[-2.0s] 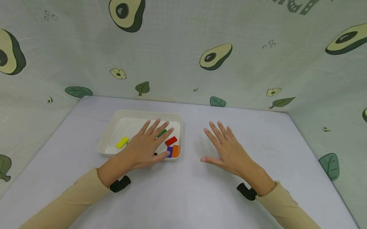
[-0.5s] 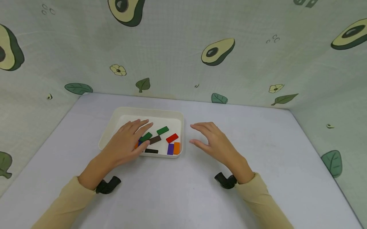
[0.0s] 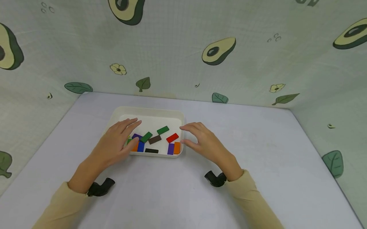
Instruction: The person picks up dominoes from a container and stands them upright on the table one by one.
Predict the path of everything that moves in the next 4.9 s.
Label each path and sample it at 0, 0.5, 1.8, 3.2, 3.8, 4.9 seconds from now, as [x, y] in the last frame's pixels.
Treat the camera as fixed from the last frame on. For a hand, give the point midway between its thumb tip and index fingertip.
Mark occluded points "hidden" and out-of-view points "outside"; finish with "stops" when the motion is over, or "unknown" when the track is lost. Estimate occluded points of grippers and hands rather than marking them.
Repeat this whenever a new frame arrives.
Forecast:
left hand: [137, 131] [123, 127] [105, 130] stops
right hand: [182, 137] [175, 137] [161, 136] stops

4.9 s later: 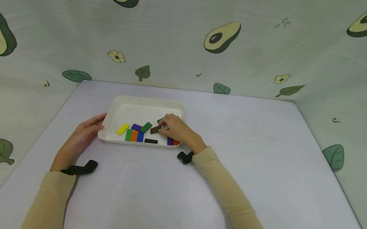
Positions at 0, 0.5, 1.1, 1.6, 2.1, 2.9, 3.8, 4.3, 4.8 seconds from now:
brown domino: [156, 130] [157, 130] [160, 126] [168, 120] [178, 112] [190, 108] [198, 114] [197, 116] [196, 117]
right hand: [159, 129] [159, 129] [163, 125] [171, 119] [183, 111] [195, 107] [201, 112] [200, 115] [197, 114]

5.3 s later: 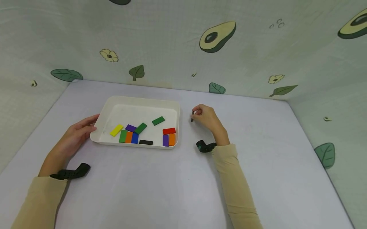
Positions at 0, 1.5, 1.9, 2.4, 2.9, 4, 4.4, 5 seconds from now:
right hand: [193, 114] [189, 109] [178, 116] [169, 123] [165, 127] [164, 133] stops

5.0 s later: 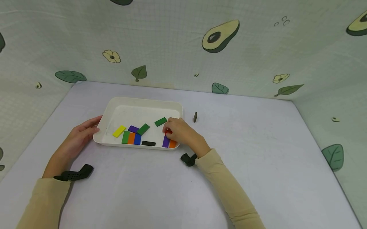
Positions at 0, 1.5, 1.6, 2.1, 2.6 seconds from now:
red domino: [168, 132] [171, 125] [171, 124] [176, 121] [192, 114]
right hand: [165, 135] [168, 127] [168, 126] [174, 121] [192, 110]

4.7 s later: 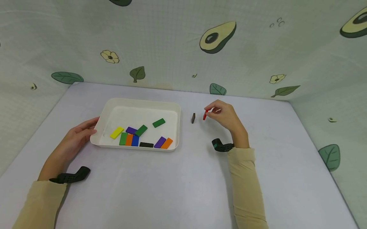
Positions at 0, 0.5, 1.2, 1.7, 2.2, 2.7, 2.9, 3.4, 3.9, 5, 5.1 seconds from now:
right hand: [208, 111] [207, 112] [207, 114] [207, 116] [206, 117] [206, 116] [207, 115] [206, 110] [199, 109] [173, 122] [171, 124]

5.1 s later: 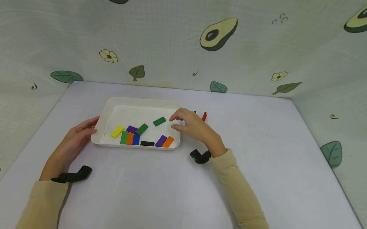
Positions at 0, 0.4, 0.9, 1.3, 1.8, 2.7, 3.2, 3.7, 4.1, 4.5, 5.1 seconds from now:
purple domino: [161, 141] [161, 141] [161, 141] [161, 141] [160, 142] [159, 142] [159, 143] [159, 141] [159, 140] [159, 139] [164, 133]
right hand: [172, 125] [164, 133] [163, 138] [163, 139] [164, 140] [165, 140] [164, 142] [164, 140] [164, 140] [164, 139] [168, 132]

